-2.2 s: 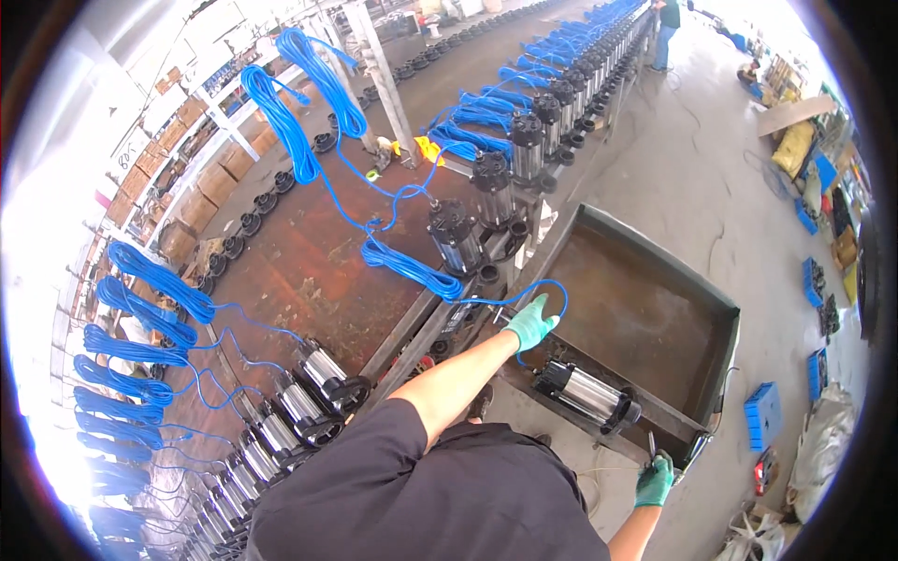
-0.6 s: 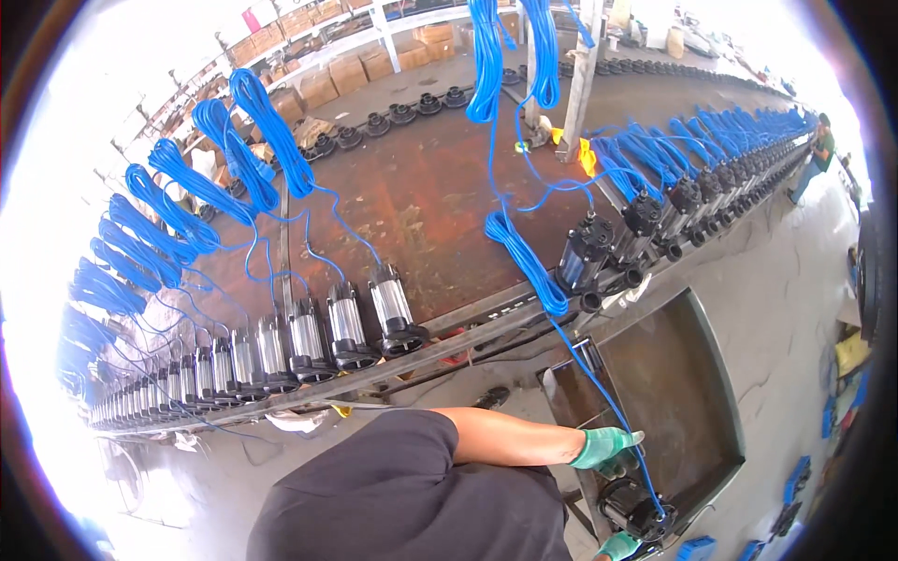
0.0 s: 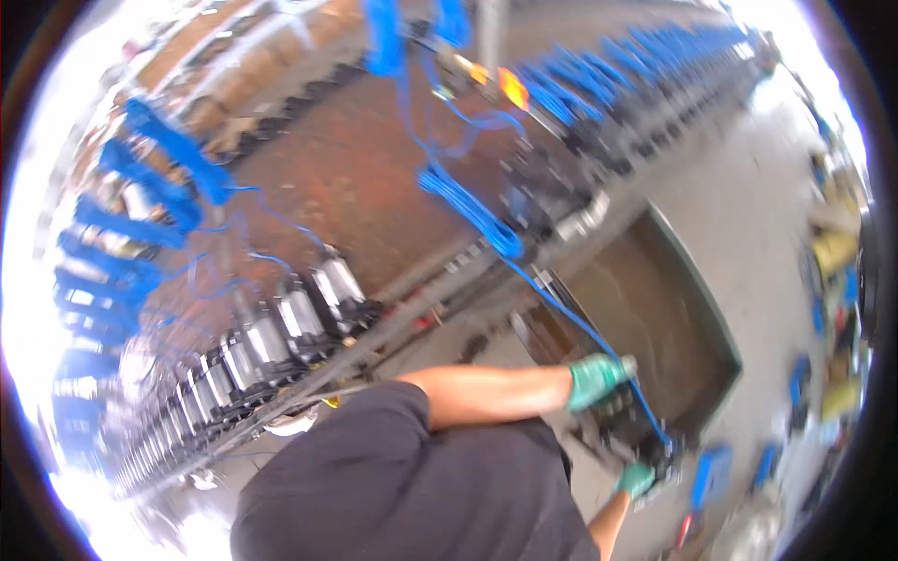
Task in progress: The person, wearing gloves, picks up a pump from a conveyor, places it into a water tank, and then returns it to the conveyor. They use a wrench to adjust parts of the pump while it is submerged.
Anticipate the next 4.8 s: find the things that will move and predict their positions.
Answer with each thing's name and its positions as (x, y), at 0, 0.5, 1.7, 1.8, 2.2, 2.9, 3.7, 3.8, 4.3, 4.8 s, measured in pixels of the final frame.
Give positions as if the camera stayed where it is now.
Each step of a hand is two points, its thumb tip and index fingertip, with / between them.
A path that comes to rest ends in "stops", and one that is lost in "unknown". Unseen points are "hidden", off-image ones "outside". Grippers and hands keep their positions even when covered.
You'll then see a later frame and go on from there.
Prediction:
steel and black pump: (634, 432) (634, 431) (614, 408) (613, 408) (596, 371) (593, 378) (527, 320) (468, 291) (360, 256) (370, 256)
coiled blue cable: (470, 210) (470, 210) (470, 210) (470, 210) (470, 210) (453, 200) (197, 231) (159, 265) (150, 243) (216, 93)
left hand: (636, 360)/(635, 383) (624, 345)/(623, 367) (611, 307)/(618, 328) (604, 304)/(611, 325) (509, 259)/(514, 270) (495, 227)/(463, 216) (245, 309)/(242, 230) (211, 328)/(195, 241) (245, 306)/(215, 268) (268, 178)/(244, 155)
right hand: (650, 444)/(657, 434) (641, 438)/(660, 429) (630, 417)/(637, 405) (625, 419)/(636, 407) (636, 400)/(635, 391) (636, 402)/(646, 390) (580, 362)/(576, 347) (525, 332)/(522, 318) (395, 270)/(400, 270) (594, 335)/(590, 332)

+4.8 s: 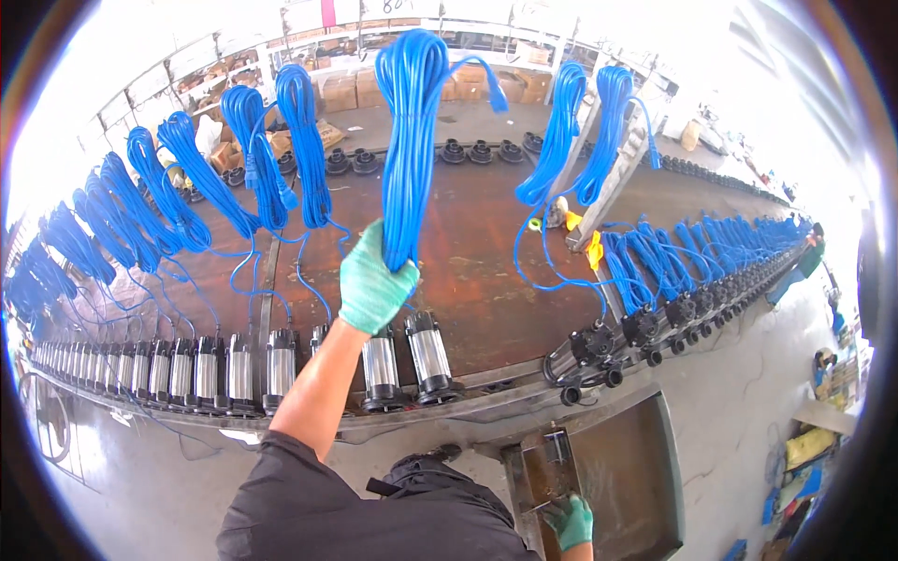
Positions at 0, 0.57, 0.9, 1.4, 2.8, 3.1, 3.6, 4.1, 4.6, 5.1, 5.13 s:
steel and black pump: (579, 356) (579, 356) (579, 356) (588, 368) (550, 534) (548, 539) (551, 543) (557, 536) (551, 524) (548, 515) (547, 514)
coiled blue cable: (410, 147) (381, 135) (363, 132) stops
coiled blue cable: (556, 133) (556, 133) (556, 133) (556, 133) (556, 133) (540, 130) (546, 162) (511, 304) stops
left hand: (407, 258)/(396, 220) (379, 223)/(353, 195) (491, 302)/(484, 298) (600, 330)/(597, 345) (547, 214)/(526, 188) (543, 190)/(523, 164) (575, 228)/(563, 218) (541, 498)/(544, 487) (531, 477)/(539, 471) (533, 500)/(538, 477) (533, 501)/(539, 477)
right hand: (574, 498)/(570, 493) (574, 520)/(567, 516) (563, 540)/(559, 535) outside outside/(583, 560) outside outside outside/(590, 557) (581, 551)/(587, 549) outside outside

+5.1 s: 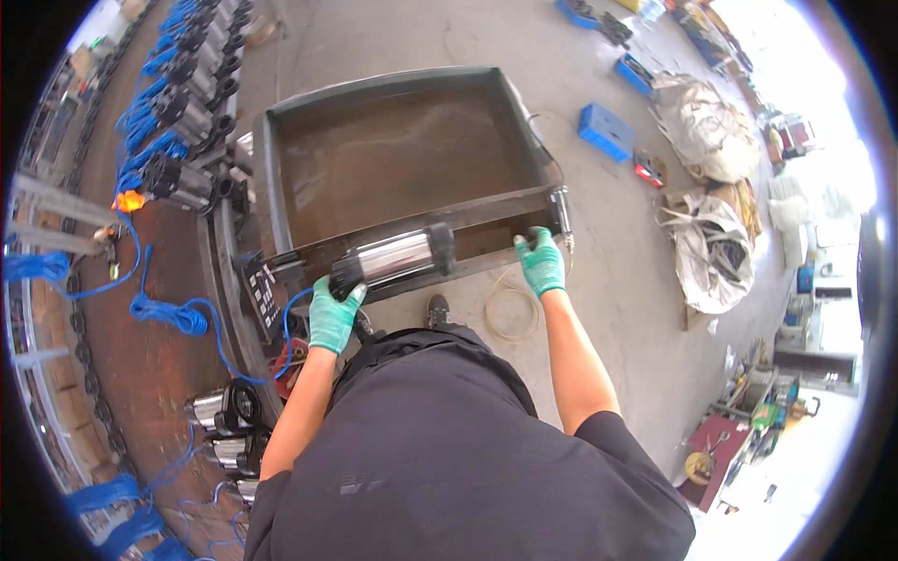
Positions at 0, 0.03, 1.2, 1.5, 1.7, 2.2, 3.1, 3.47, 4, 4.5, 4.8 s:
left hand: (362, 287)/(338, 277) (364, 287)/(338, 276) (363, 284)/(331, 268) (361, 287)/(329, 271) (361, 285)/(330, 271) (374, 285)/(334, 275) (370, 278)/(329, 271) stops
right hand: (518, 238)/(534, 228) (528, 239)/(545, 232) (474, 245)/(468, 243) (472, 241)/(467, 241) (471, 238)/(470, 240) (480, 242)/(473, 244) (463, 222)/(470, 243) (472, 233)/(467, 234) (478, 230)/(474, 222) (466, 218)/(464, 234) (470, 225)/(464, 226)

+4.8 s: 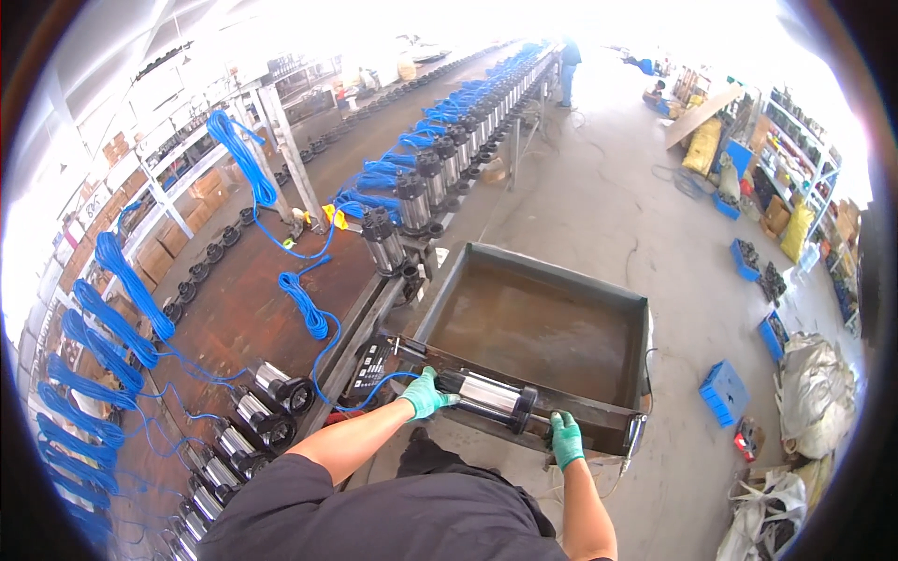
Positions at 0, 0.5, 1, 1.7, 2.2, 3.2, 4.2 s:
metal air chuck with hose: (633, 439) (633, 439) (628, 465) (593, 440) (563, 448) (634, 434) (628, 438)
left hand: (457, 399)/(434, 374) (456, 402)/(434, 379) (466, 406)/(436, 374) (450, 402)/(435, 380) (449, 406)/(433, 381) (446, 402)/(432, 381) (402, 345)/(402, 347)
right hand: (555, 413)/(550, 412) (555, 413)/(551, 417) (609, 480)/(620, 481) (589, 429)/(593, 426) (570, 429)/(564, 426) (635, 446)/(643, 442) (536, 383)/(539, 381)

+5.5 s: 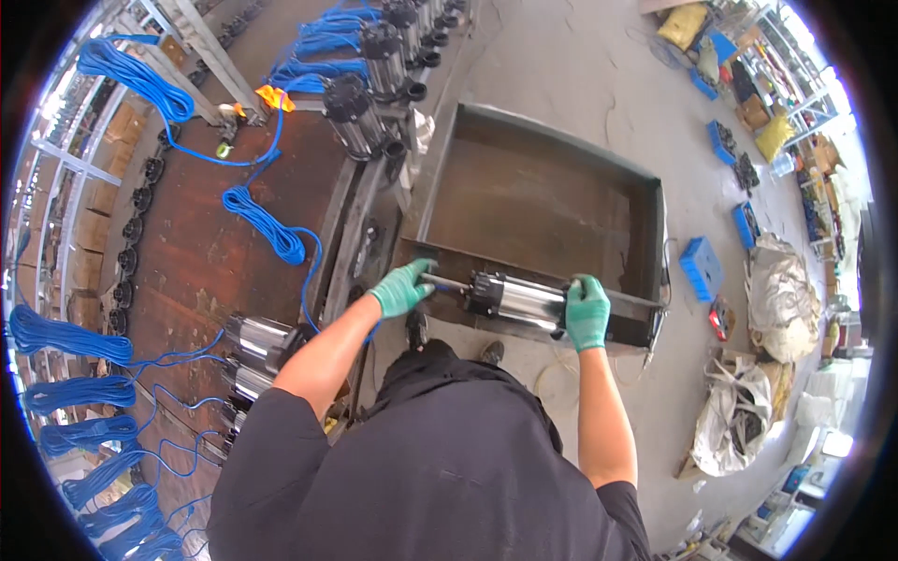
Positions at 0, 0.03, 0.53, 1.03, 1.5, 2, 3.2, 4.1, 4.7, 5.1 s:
steel and black pump: (525, 302) (528, 304) (528, 296) (530, 304) (533, 300) (530, 302) (523, 302) (513, 299) (504, 287) (509, 296)
left hand: (428, 282)/(435, 260) (430, 284)/(437, 263) (435, 280)/(434, 264) (443, 283)/(446, 267) (445, 288)/(447, 274) (437, 278)/(432, 266) (438, 289)/(434, 279) (434, 275)/(430, 271) (412, 275)/(426, 247) (385, 270)/(381, 246)
right hand: (578, 281)/(577, 278) (578, 282)/(578, 279) (581, 275)/(580, 272) (583, 282)/(581, 282) (584, 282)/(582, 281) (581, 279)/(579, 279) (574, 284)/(574, 281) (565, 280)/(564, 277) (556, 272)/(559, 274) (639, 341)/(648, 349)

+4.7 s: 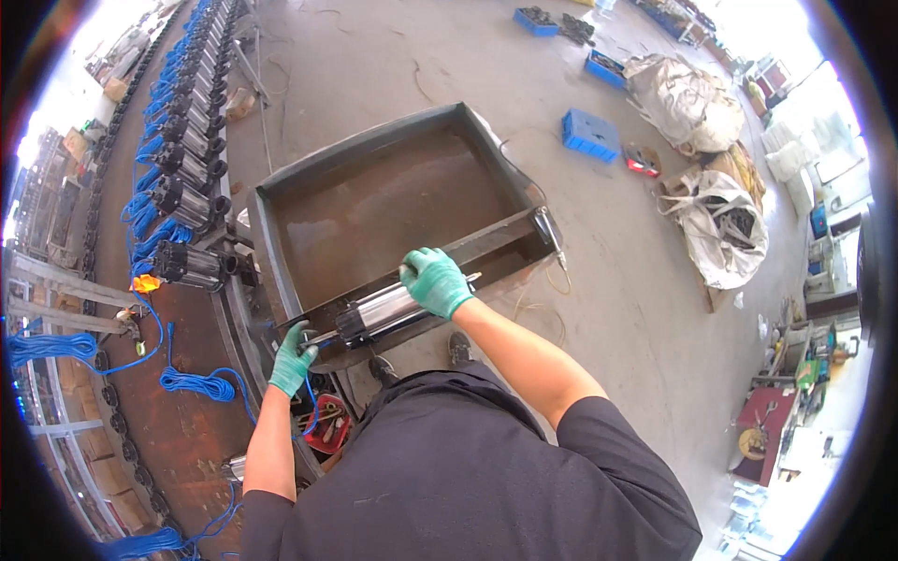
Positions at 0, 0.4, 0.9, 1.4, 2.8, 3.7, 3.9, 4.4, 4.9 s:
steel and black pump: (383, 309) (393, 312) (393, 312) (393, 312) (400, 316) (391, 310) stops
metal air chuck with hose: (550, 234) (554, 242) (382, 351) (301, 383) (308, 375) (580, 276) (594, 256) (560, 233) (549, 237)
left hand: (317, 350)/(310, 322) (292, 363)/(278, 346) (367, 336)/(329, 299) (275, 354)/(284, 358) (300, 337)/(311, 346) (450, 313)/(465, 307) (404, 328)/(415, 322) (307, 390)/(296, 385) (294, 399)/(293, 399)
right hand: (404, 268)/(410, 266) (552, 253)/(567, 253) (412, 339)/(407, 323) (393, 297)/(388, 285) (417, 278)/(415, 271) (605, 303)/(602, 295) (614, 286)/(613, 279) (561, 252)/(568, 245) (433, 287)/(430, 282)

